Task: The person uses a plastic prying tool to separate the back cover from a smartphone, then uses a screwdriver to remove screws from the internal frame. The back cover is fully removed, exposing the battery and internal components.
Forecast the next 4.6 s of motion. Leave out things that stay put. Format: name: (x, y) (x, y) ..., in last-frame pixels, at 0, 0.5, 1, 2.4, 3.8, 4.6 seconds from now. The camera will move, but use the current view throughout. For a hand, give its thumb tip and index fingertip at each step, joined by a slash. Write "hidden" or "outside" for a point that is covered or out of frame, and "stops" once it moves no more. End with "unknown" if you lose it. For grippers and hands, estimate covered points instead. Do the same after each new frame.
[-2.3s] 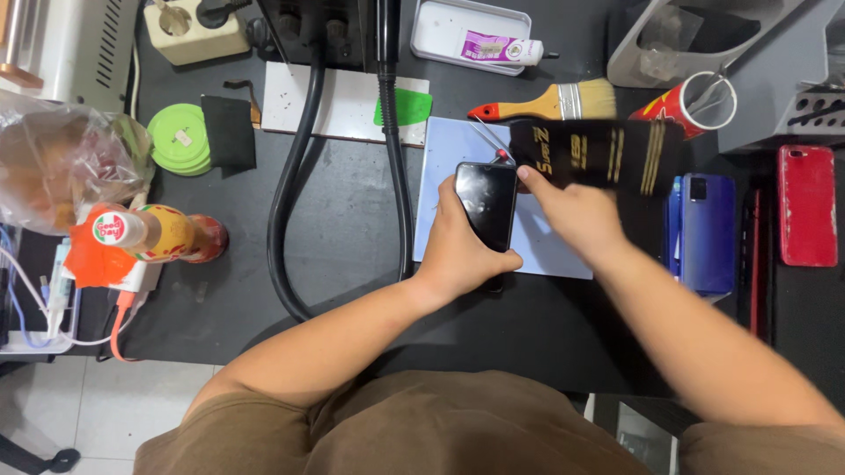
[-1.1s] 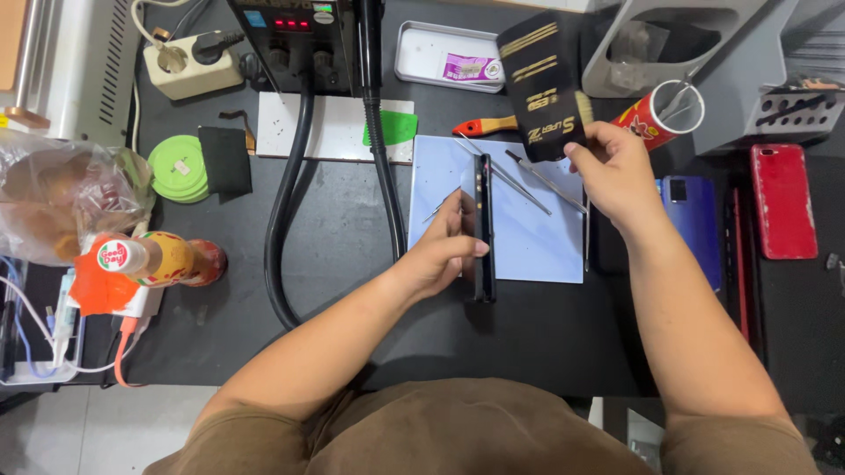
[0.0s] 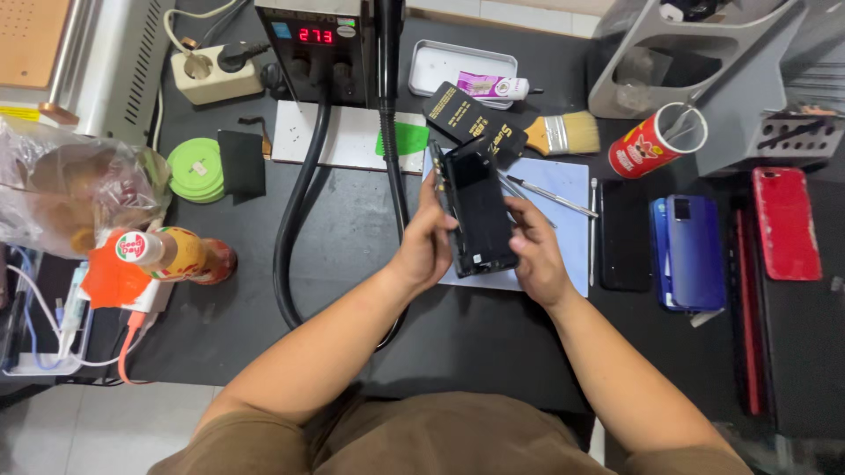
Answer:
black smartphone: (449, 211) (449, 207) (436, 199) (481, 209) (482, 260) (478, 261)
black phone back cover: (483, 205) (504, 190) (521, 180) (537, 170) stops
red-capped screwdriver: hidden hidden hidden hidden (468, 213) (494, 202)
left hand: (446, 220)/(448, 168) (439, 199)/(470, 193) (428, 191)/(462, 168) (492, 223)/(500, 198) (434, 215)/(428, 213) (457, 210)/(453, 208)
right hand: (514, 238)/(498, 198) (511, 227)/(509, 202) (547, 212)/(560, 185) (493, 257)/(516, 197) (511, 298)/(495, 262) (503, 289)/(492, 257)

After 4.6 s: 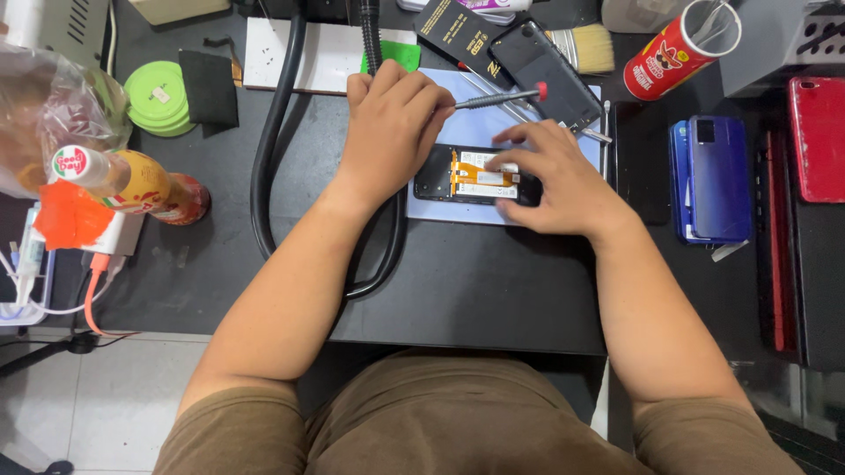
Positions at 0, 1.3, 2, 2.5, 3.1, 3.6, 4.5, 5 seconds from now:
red-capped screwdriver: (495, 99) (578, 114) (570, 118) (558, 122) stops
left hand: (451, 109)/(446, 106) (471, 204)/(485, 145) (471, 205)/(481, 145) (468, 206)/(476, 143) (467, 203)/(471, 144) (468, 203)/(472, 144) (469, 201)/(472, 146) (473, 208)/(481, 147)
right hand: (505, 209)/(493, 170) (543, 121)/(611, 83) (541, 120)/(594, 73) (529, 126)/(575, 82) (546, 120)/(575, 79) stops

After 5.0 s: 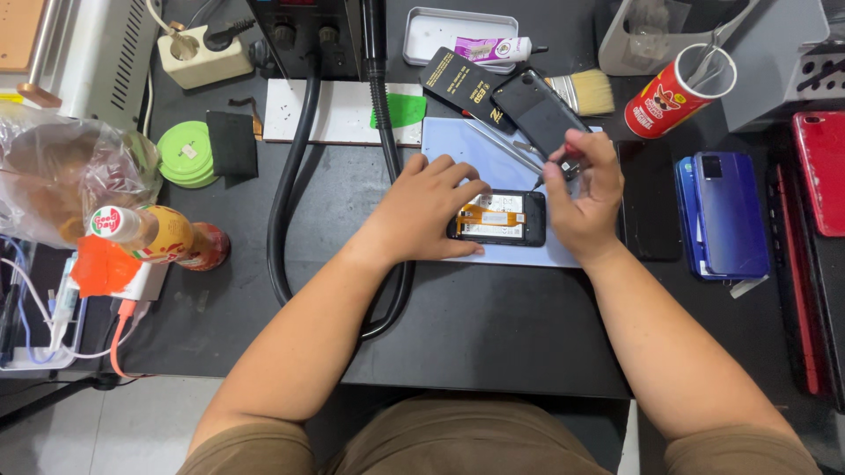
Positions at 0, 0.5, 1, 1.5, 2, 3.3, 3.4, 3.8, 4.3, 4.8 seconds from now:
red-capped screwdriver: (556, 168) (555, 160) (559, 160) (556, 159) (551, 200) (542, 189) (540, 196) (532, 191) stops
left hand: (479, 252)/(484, 194) (475, 230)/(477, 194) (475, 202)/(458, 194) (478, 253)/(477, 191) (473, 252)/(478, 196) stops
right hand: (548, 168)/(570, 136) (546, 167)/(578, 120) (545, 169)/(588, 122) (543, 162)/(563, 165) (554, 214)/(545, 193) (534, 207)/(535, 188) (528, 203)/(526, 190) (525, 199)/(532, 187) (533, 204)/(535, 188) (523, 202)/(531, 188)

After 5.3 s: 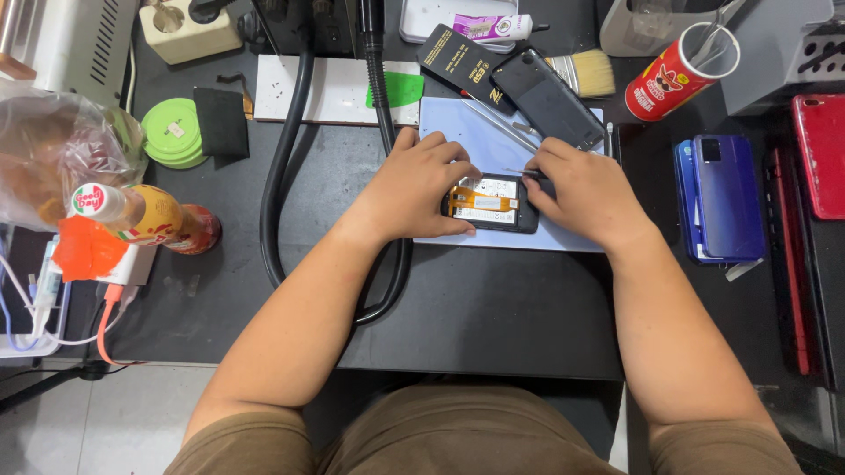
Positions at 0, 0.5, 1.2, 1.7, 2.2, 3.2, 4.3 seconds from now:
red-capped screwdriver: (532, 173) (531, 173) (525, 187) (534, 162) (526, 168) (570, 157) (565, 165)
left hand: (466, 236)/(473, 180) (464, 235)/(475, 179) (490, 199)/(490, 187) (485, 168)/(480, 158) (485, 170)/(479, 161) (482, 234)/(487, 146) (479, 223)/(472, 161)
right hand: (526, 184)/(533, 172) (525, 189)/(532, 172) (505, 190)/(509, 188) (525, 170)/(528, 153) (515, 175)/(519, 160) (540, 162)/(601, 132) (540, 154)/(571, 146)

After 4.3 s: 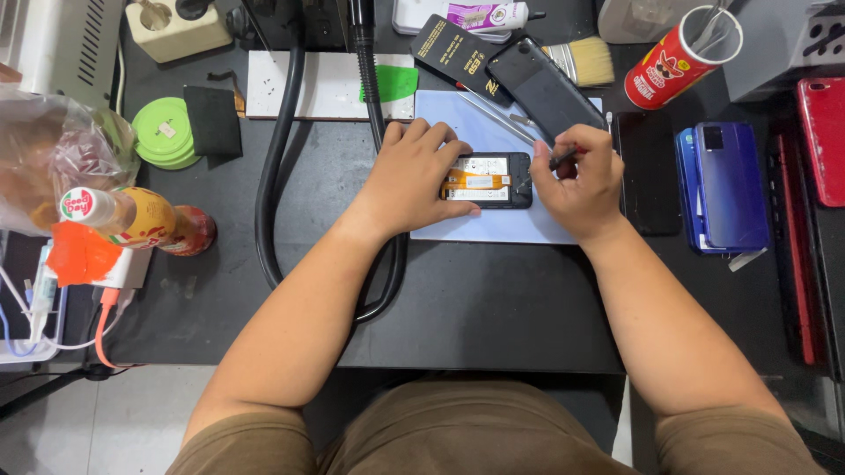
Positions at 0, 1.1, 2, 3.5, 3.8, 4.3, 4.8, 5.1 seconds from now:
black smartphone: (478, 181) (473, 184) (472, 181) (478, 169) (480, 162) (481, 171) (489, 169) (494, 169)
red-capped screwdriver: (560, 157) (555, 168) (546, 175) (528, 155) (538, 165) (529, 163) (534, 171) (549, 179)
left hand: (475, 218)/(465, 154) (474, 221)/(463, 155) (472, 217)/(463, 152) (479, 212)/(467, 147) (481, 205)/(466, 138) (484, 213)/(468, 146) (485, 209)/(483, 156) (492, 209)/(483, 176)
right hand: (534, 146)/(565, 137) (528, 154)/(554, 152) (521, 178)/(547, 166) (534, 174)/(516, 147) (538, 186)/(534, 152) (526, 177)/(527, 151) (543, 181)/(533, 174) (550, 193)/(545, 180)

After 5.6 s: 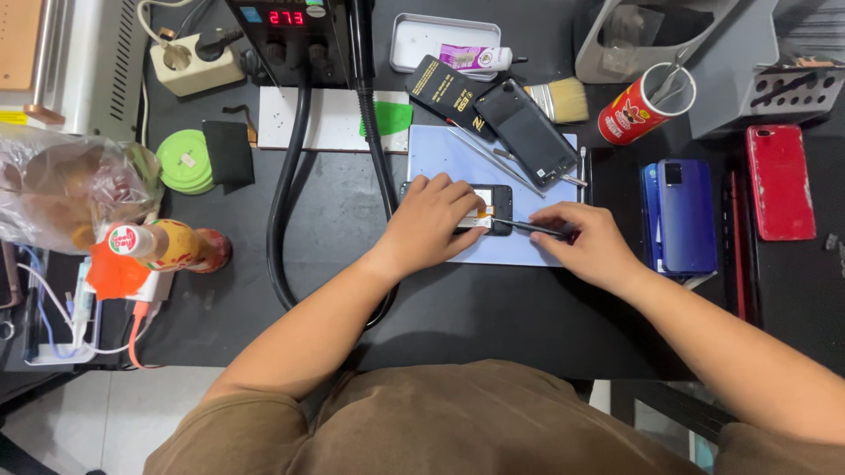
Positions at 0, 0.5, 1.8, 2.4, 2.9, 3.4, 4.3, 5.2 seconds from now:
red-capped screwdriver: (539, 228) (575, 215) (556, 207) (527, 199) (529, 194) (524, 196) (536, 195) (538, 197)
right hand: (537, 239)/(535, 221) (566, 218)/(565, 207) (544, 215)/(552, 207) (527, 199)/(563, 196) (526, 202)/(547, 192) (523, 196)/(552, 190) (539, 209)/(527, 185) (546, 210)/(524, 183)

